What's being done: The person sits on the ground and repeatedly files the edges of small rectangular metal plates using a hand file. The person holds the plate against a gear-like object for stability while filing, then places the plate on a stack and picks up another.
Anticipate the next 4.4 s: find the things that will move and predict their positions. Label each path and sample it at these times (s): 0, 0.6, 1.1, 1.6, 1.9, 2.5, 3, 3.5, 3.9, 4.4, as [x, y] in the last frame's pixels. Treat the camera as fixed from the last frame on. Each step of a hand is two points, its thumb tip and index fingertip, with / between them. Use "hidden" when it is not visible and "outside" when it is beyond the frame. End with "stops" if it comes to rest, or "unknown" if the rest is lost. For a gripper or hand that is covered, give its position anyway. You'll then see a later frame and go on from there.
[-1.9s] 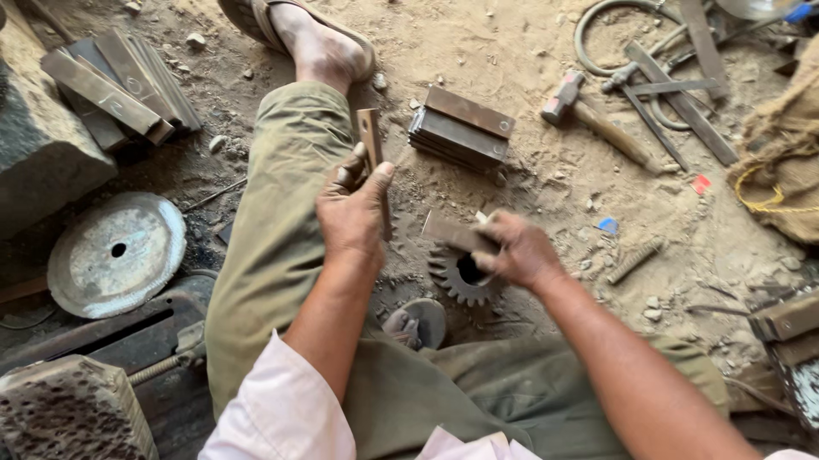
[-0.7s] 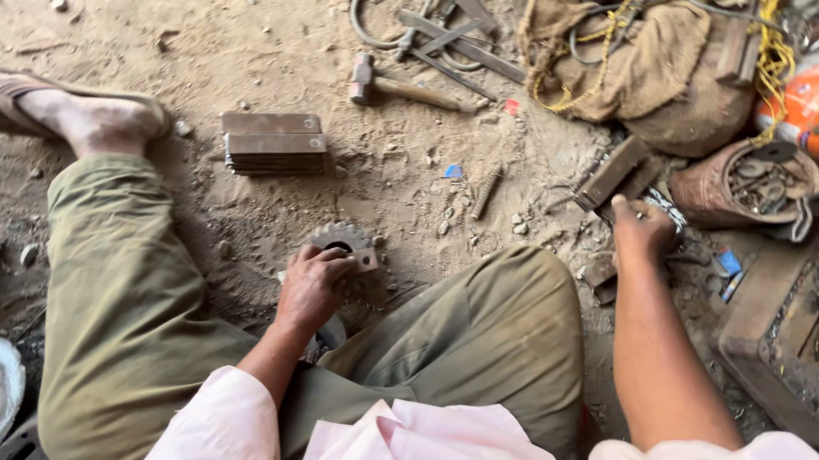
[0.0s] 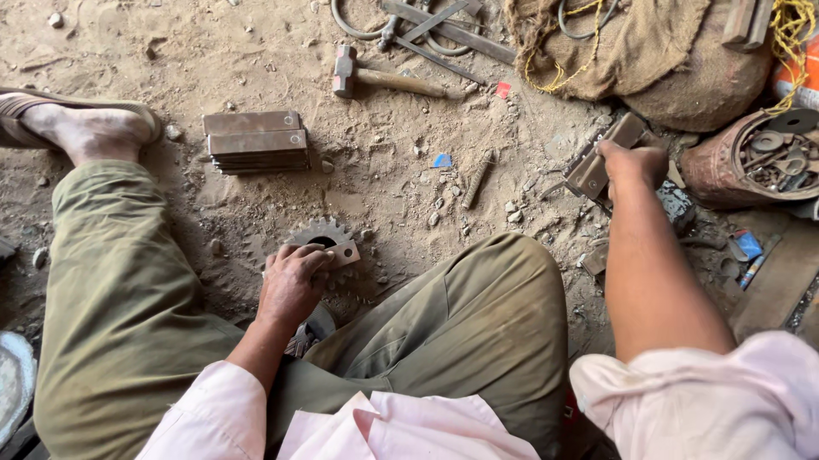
metal template plate with hole: [320, 259] [225, 247] [259, 252] [303, 256] [309, 253] stops
white chalk piece: hidden hidden [326, 225] [340, 209] [342, 212] [347, 212] [349, 208] [351, 205] [341, 211] [340, 210]
rusty rectangular metal plate: [607, 155] [336, 228] [310, 253] [317, 258] hidden hidden hidden hidden hidden hidden
left hand: [332, 271]/[338, 249] [237, 263]/[229, 248] [267, 269]/[267, 254] [293, 276]/[292, 237] [291, 277]/[289, 228] [295, 276]/[286, 228] [272, 289]/[232, 252] [278, 285]/[267, 245] [295, 277]/[281, 253] [297, 277]/[285, 247]
right hand: [601, 146]/[629, 147] [347, 244]/[344, 223] [331, 267]/[330, 245] [348, 262]/[339, 219] [354, 251]/[340, 230] [356, 249]/[345, 226] [360, 258]/[356, 234] [365, 249]/[351, 221] [363, 244]/[346, 232] [357, 247]/[341, 232]

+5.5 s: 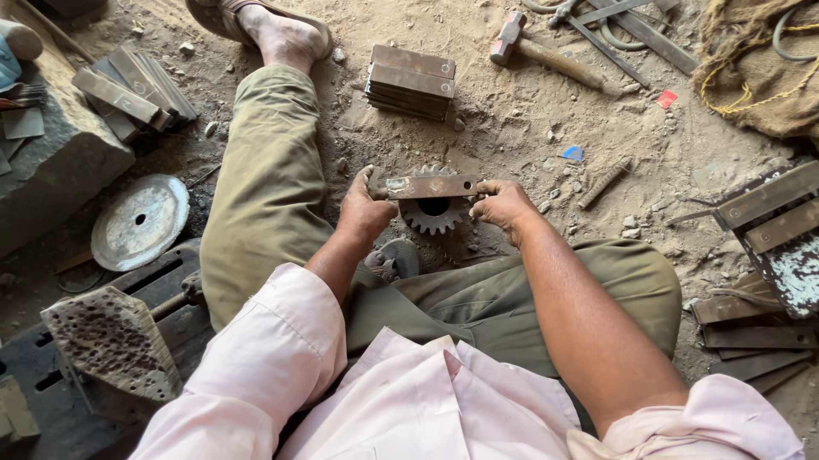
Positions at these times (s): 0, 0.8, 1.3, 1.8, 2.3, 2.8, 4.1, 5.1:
metal template plate with hole: [431, 187] [434, 185] [440, 182] [446, 180] [456, 182] [448, 182] hidden [459, 179]
white chalk piece: hidden [494, 168] [479, 155] [505, 148] [479, 185] [481, 180] hidden [485, 164]
left hand: [392, 213]/[369, 167] [405, 210]/[390, 161] [420, 200]/[417, 172] [445, 205]/[450, 165] [450, 195]/[458, 183] [452, 191]/[458, 185] [450, 195]/[464, 181] [447, 193]/[466, 182]
right hand: [475, 214]/[473, 191] [477, 211]/[482, 178] [483, 195]/[475, 177] [499, 174]/[497, 169] [486, 185]/[485, 183] [482, 183]/[484, 183] [479, 182]/[482, 187] [496, 165]/[490, 167]

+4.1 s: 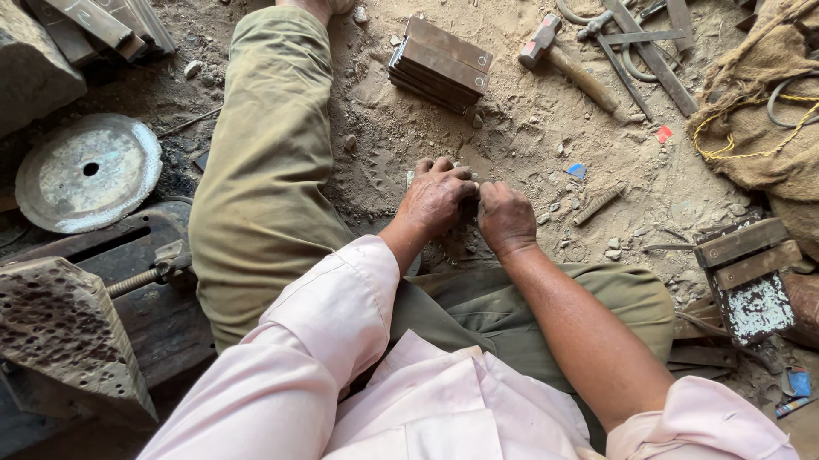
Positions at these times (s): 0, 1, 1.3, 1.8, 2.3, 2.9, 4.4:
metal template plate with hole: hidden [472, 189] [474, 186] [392, 92] [358, 79] [373, 80] [416, 162]
white chalk piece: hidden [498, 177] [536, 176] [453, 169] [470, 57] hidden hidden
rusty rectangular metal plate: hidden hidden hidden [443, 189] [441, 60] [444, 38] [452, 43]
rusty rectangular metal plate: [758, 264] [758, 264] [758, 264] [758, 264] hidden hidden [796, 300]
left hand: [459, 203]/[475, 191] [457, 200]/[478, 193] [461, 195]/[477, 187] [393, 127]/[387, 100] [368, 103]/[358, 84] [382, 101]/[370, 84] [419, 182]/[413, 162]
right hand: [486, 194]/[488, 199] [508, 181]/[502, 181] [542, 178]/[533, 171] [447, 210]/[449, 176] [458, 99]/[459, 81] [449, 57]/[448, 35] [763, 273]/[766, 279]

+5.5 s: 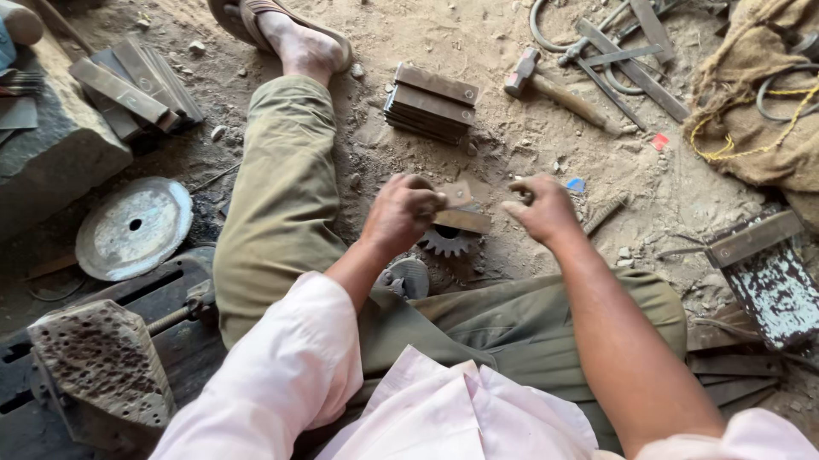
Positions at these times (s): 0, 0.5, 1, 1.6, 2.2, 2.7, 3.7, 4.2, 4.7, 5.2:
metal template plate with hole: [444, 198] [458, 214] [455, 213] [449, 212] [457, 211] [460, 208] [456, 208] [449, 208] [457, 211] [460, 209]
left hand: [436, 210]/[442, 201] [434, 220]/[454, 187] [426, 224]/[436, 165] [409, 223]/[393, 175] [436, 223]/[443, 193] [444, 219]/[443, 194] [434, 226]/[418, 168] [410, 227]/[406, 209] [424, 226]/[430, 187] [441, 217]/[462, 170]
right hand: [500, 208]/[506, 193] [484, 243]/[489, 213] [484, 240]/[493, 214] [487, 240]/[489, 228] [492, 236]/[491, 212] [485, 235]/[489, 216] [486, 243]/[502, 206] [486, 244]/[488, 224] [492, 237]/[500, 207] [487, 231]/[493, 214]

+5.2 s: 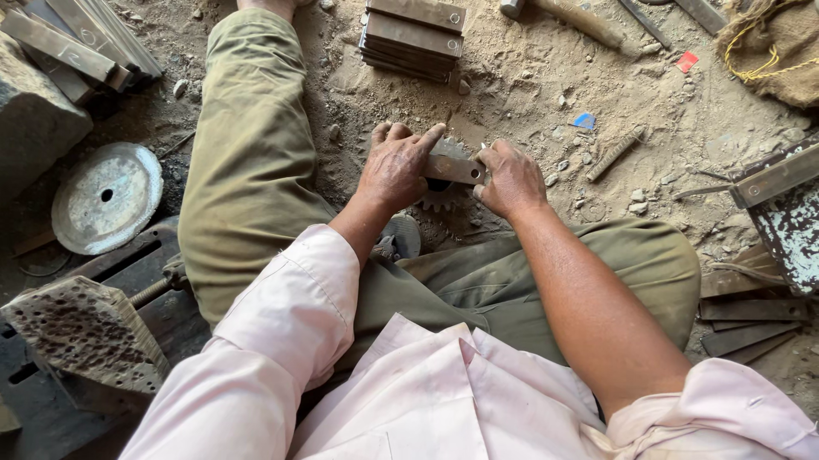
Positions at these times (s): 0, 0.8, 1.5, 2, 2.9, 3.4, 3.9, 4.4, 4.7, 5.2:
metal template plate with hole: [444, 167] [453, 169] [455, 169] [456, 170] [458, 170] [459, 170] [458, 169] [352, 58] [311, 43] [317, 31]
white chalk piece: [484, 147] [499, 150] [479, 172] [479, 172] hidden hidden [549, 133] [450, 141] [439, 134] [413, 12]
rusty rectangular metal plate: hidden hidden hidden hidden hidden hidden hidden [429, 170] [433, 158] [408, 37]
left hand: [422, 178]/[441, 124] [429, 187]/[448, 154] [437, 179]/[452, 173] [438, 178]/[452, 170] [439, 174]/[453, 171] [439, 177]/[452, 169] [437, 174]/[451, 170] [363, 92]/[351, 70] [328, 73]/[313, 55] [332, 62]/[318, 46]
right hand: [476, 190]/[483, 171] [492, 175]/[490, 168] [481, 176]/[484, 177] [481, 176]/[479, 173] [481, 166]/[482, 179] [476, 176]/[481, 181] [550, 140]/[549, 134] [445, 186]/[449, 150] [438, 170]/[437, 144] [414, 55]/[410, 30]

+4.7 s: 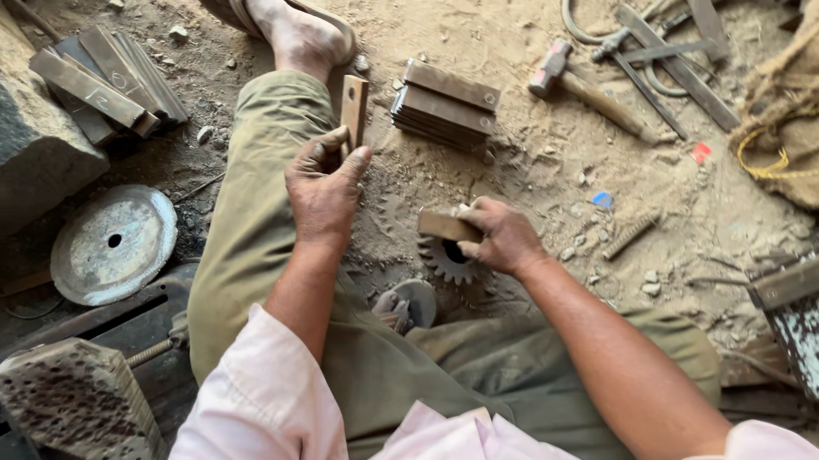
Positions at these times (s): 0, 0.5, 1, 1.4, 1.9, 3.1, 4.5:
metal template plate with hole: [352, 121] [358, 108] [466, 183] [495, 246] [444, 201] [478, 242] [468, 236]
white chalk piece: [465, 208] [447, 85] hidden hidden hidden [517, 228] hidden
rusty rectangular metal plate: [454, 227] [437, 104] [448, 100] stops
rusty rectangular metal plate: [787, 281] [787, 281] [787, 281] [794, 278] outside [482, 255] hidden
left hand: [366, 153]/[352, 133] [371, 140]/[357, 122] [454, 201]/[447, 200] [485, 264]/[490, 246] [440, 230]/[434, 211] [457, 245]/[478, 230] [415, 253]/[417, 192]
right hand: [461, 244]/[462, 217] [444, 125]/[442, 101] [652, 203]/[677, 190] [791, 269]/[806, 296] [785, 264]/outside [500, 272]/[509, 237] [504, 273]/[508, 256]

